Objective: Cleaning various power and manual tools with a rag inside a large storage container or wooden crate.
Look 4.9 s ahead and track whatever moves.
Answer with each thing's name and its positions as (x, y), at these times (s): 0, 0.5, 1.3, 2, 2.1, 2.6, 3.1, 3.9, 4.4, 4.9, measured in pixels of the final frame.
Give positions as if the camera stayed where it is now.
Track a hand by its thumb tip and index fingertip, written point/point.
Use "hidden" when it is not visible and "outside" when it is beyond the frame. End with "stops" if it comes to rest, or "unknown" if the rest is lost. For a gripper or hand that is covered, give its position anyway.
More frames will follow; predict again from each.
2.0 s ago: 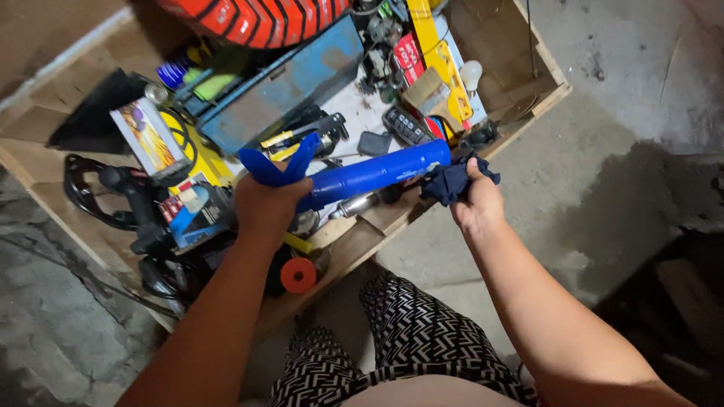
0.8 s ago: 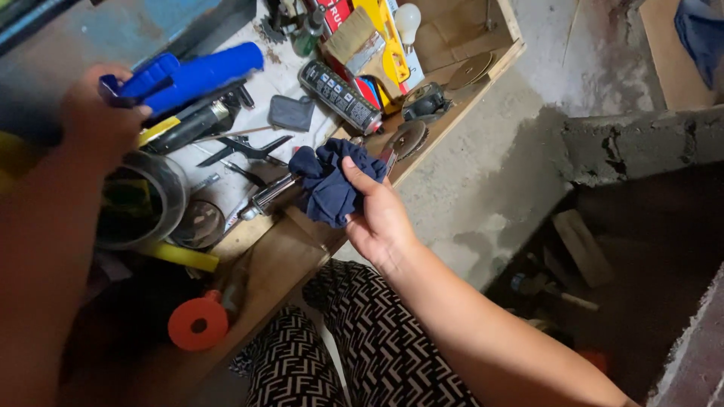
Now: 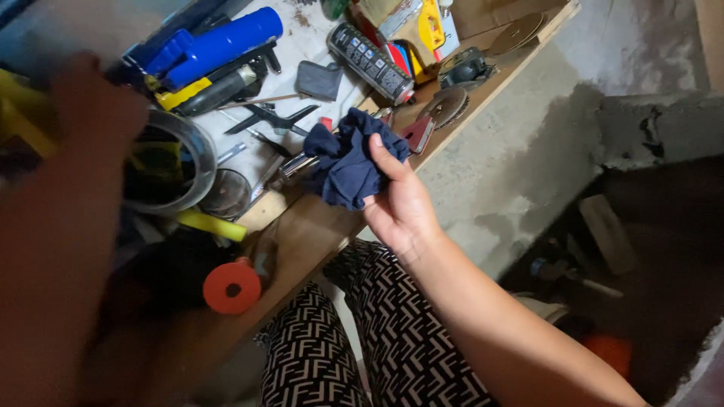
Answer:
navy blue rag: (351, 161) (323, 171) (338, 151) (335, 136) (332, 139) (355, 111) (397, 122) (348, 118) (366, 113) (294, 110)
black angled metal tool: (269, 118) (269, 118) (269, 118) (290, 115) (287, 120) (261, 95) (171, 105) (261, 207) (311, 134) (183, 66)
left hand: (138, 91)/(119, 79) (290, 116)/(298, 124) (257, 111)/(263, 110) (277, 116)/(271, 138) (276, 117)/(279, 135) (293, 101)/(300, 113) (304, 104)/(312, 100) (324, 91)/(344, 142) (351, 159)/(344, 175) (295, 110)/(315, 101)
right hand: (377, 139)/(361, 125) (352, 154)/(327, 145) (365, 142)/(346, 133) (358, 131)/(348, 125) (355, 133)/(347, 128) (363, 120)/(366, 98) (410, 101)/(394, 90) (351, 81)/(338, 75) (390, 45)/(364, 67) (289, 131)/(294, 127)

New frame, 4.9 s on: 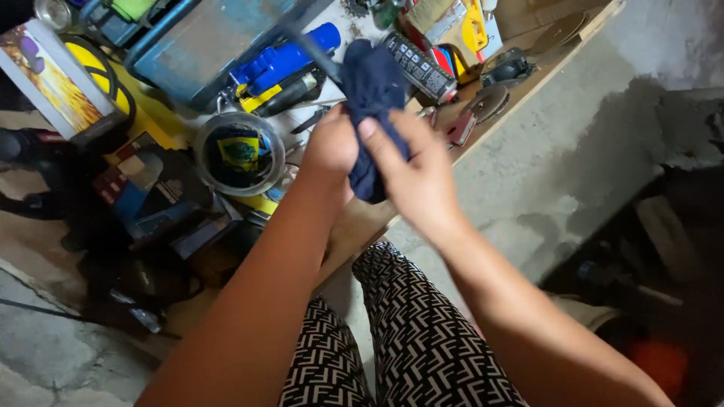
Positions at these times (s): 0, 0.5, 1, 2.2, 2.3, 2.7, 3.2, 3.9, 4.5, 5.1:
navy blue rag: (373, 107) (378, 150) (388, 177) (372, 168) (370, 171) (367, 177) stops
black angled metal tool: (330, 68) (342, 95) (292, 127) (341, 117) (342, 117) (339, 117) (347, 121) (358, 106) (367, 89) (355, 99)
left hand: (358, 111)/(374, 105) (356, 119)/(381, 119) (317, 147)/(308, 153) (319, 144)/(317, 114) (317, 148)/(317, 116) (311, 123)/(307, 118) (307, 134)/(302, 128) (312, 121)/(314, 111) (349, 101)/(333, 85) (328, 126)/(313, 112)
right hand: (369, 124)/(370, 122) (383, 155)/(384, 161) (402, 151)/(396, 162) (387, 147)/(375, 149) (385, 150)/(373, 152) (379, 157)/(368, 160) (378, 157)/(367, 159) (375, 162)/(366, 164) (374, 167)/(366, 170) (374, 165)/(368, 172)

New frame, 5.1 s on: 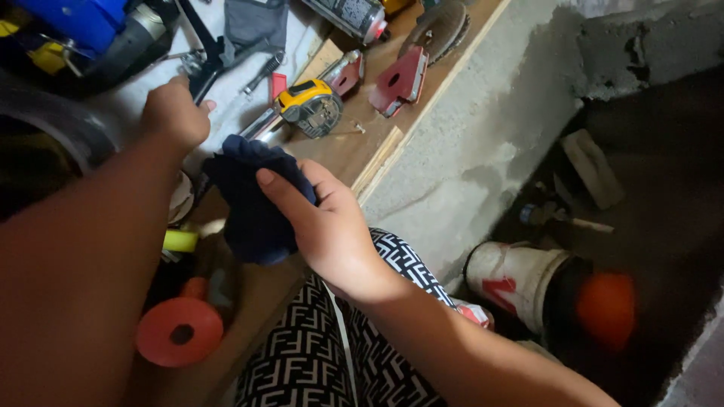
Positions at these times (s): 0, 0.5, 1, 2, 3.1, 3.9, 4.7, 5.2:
navy blue rag: (255, 201) (257, 204) (255, 199) (249, 160) (253, 175) (359, 159) (314, 148) (283, 126)
black angled metal tool: (212, 59) (230, 93) (232, 103) (236, 106) (204, 129) stops
yellow and black tape measure: (310, 107) (310, 107) (310, 107) (310, 107) (310, 107) (281, 123) (269, 107) (273, 109)
left hand: (211, 105)/(184, 85) (234, 119)/(212, 104) (214, 142)/(203, 110) (223, 112)/(220, 104) (211, 136)/(186, 116) (276, 134)/(269, 111) (272, 121)/(251, 91) (262, 113)/(246, 93)
right hand: (268, 176)/(262, 188) (270, 175)/(263, 188) (268, 172)/(255, 176) (270, 124)/(251, 127) (274, 142)/(257, 147) (397, 132)/(377, 128) (323, 121)/(317, 122) (326, 117)/(325, 97)

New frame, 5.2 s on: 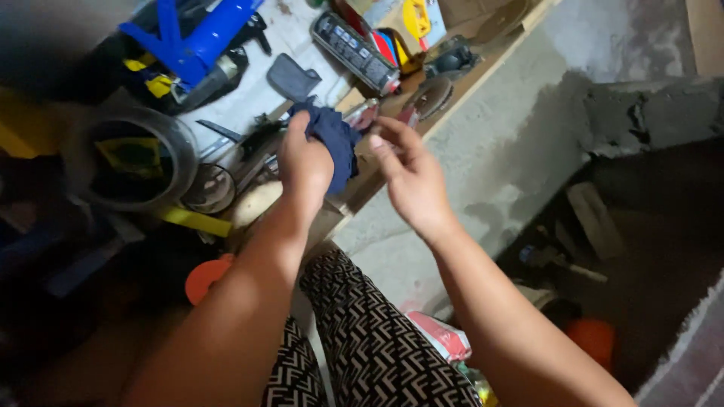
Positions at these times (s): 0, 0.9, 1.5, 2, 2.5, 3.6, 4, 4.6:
navy blue rag: (333, 141) (378, 163) (417, 138) (493, 178) (473, 184) (461, 103) (457, 121) (479, 142)
red magnetic welding holder: (407, 116) (438, 122) (438, 131) (438, 137) (444, 141) (517, 120) (577, 106) (531, 92)
left hand: (318, 130)/(308, 113) (414, 150)/(386, 127) (396, 99)/(406, 116) (414, 139)/(407, 142) (413, 146)/(407, 129) (430, 98)/(453, 103) (442, 76)/(472, 88) (417, 59)/(421, 91)
right hand: (375, 139)/(375, 124) (438, 144)/(434, 142) (409, 144)/(415, 123) (498, 176)/(500, 157) (478, 183)/(479, 163) (454, 114)/(467, 92) (458, 142)/(463, 109) (461, 134)/(466, 113)

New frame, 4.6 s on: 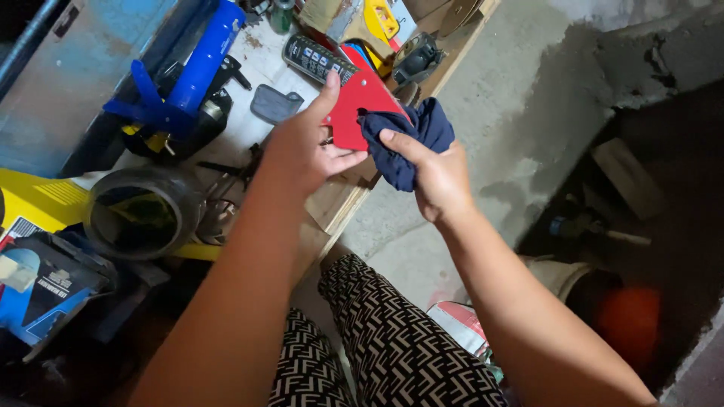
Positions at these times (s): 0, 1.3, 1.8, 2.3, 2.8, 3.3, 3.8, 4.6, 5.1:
navy blue rag: (407, 141) (350, 116) (342, 135) (365, 118) (379, 128) (368, 145) (358, 147) (374, 147) (359, 130)
red magnetic welding holder: (362, 111) hidden hidden (345, 116) (348, 139) (327, 106) (314, 120) (309, 122) (328, 142)
left hand: (322, 76)/(348, 100) (285, 38)/(341, 53) (260, 65)/(342, 85) (308, 58)/(372, 82) (324, 72)/(339, 117) (266, 87)/(334, 89) (291, 78)/(332, 74) (266, 73)/(314, 104) (309, 95)/(337, 127)
right hand: (384, 138)/(390, 115) (357, 127)/(350, 90) (341, 157)/(322, 119) (357, 109)/(358, 92) (386, 88)/(367, 89) (369, 114)/(358, 117) (350, 148)/(345, 133) (377, 135)/(371, 124) (331, 114)/(331, 102)

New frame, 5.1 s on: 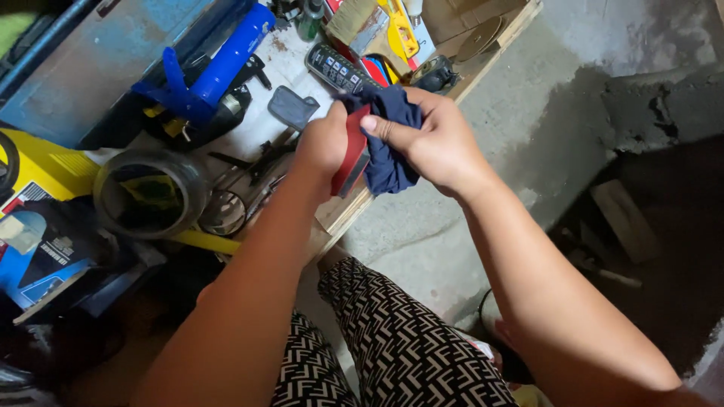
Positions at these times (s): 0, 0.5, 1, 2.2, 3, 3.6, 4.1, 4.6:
navy blue rag: (390, 141) (403, 132) (378, 146) (352, 134) (391, 170) (449, 166) stops
red magnetic welding holder: (353, 150) (365, 145) (339, 139) (315, 113) (327, 136) (369, 149) (369, 145) (384, 147)
left hand: (341, 105)/(363, 138) (344, 96)/(368, 130) (308, 86)/(317, 129) (296, 63)/(353, 84) (283, 89)/(320, 98) (353, 139)/(364, 144) (358, 141)/(360, 141) (370, 144)/(380, 149)
right hand: (367, 124)/(367, 113) (406, 103)/(394, 98) (359, 156)/(365, 132) (333, 138)/(338, 102) (408, 146)/(397, 136) (479, 150)/(469, 136) stops

